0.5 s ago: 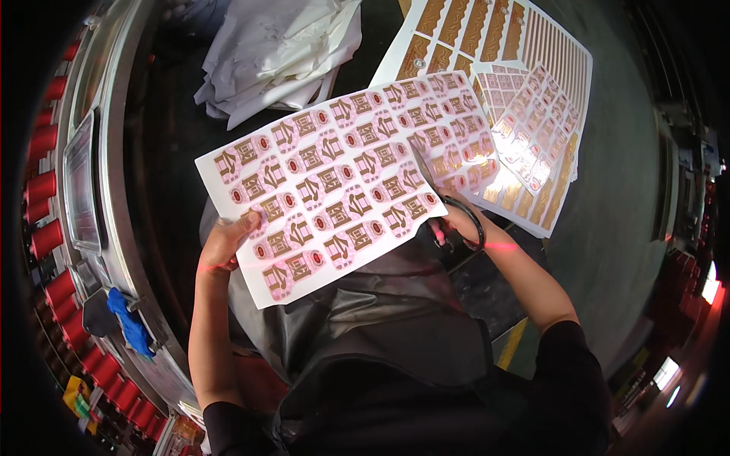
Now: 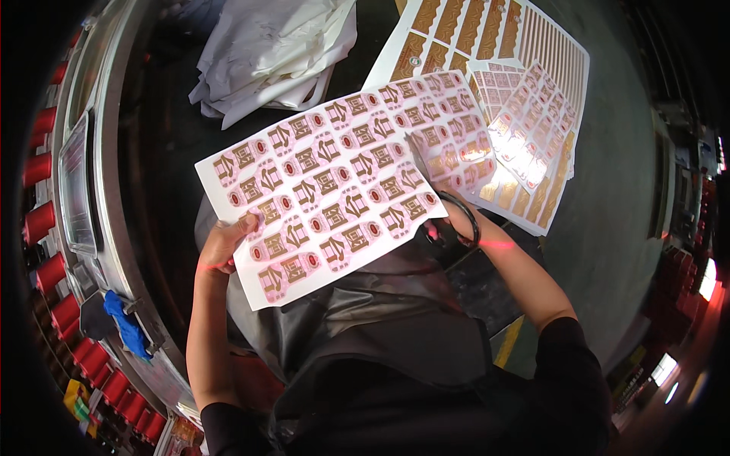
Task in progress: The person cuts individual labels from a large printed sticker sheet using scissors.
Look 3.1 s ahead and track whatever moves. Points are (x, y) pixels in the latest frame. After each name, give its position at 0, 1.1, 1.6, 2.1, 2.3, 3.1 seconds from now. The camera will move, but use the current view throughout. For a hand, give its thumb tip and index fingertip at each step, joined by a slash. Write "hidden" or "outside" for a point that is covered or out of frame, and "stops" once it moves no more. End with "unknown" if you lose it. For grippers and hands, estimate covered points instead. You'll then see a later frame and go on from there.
pink and gold label sheet: (346, 182) hidden (347, 193) (348, 196) (348, 197) (343, 202)
black-handled scissors: (438, 195) (434, 185) (433, 176) (429, 166) (428, 161) (425, 144)
right hand: (421, 196)/(411, 207) (426, 193)/(414, 193) (420, 185)/(404, 180) (414, 176)/(397, 173) (413, 168)/(395, 163) (407, 158)/(389, 161)

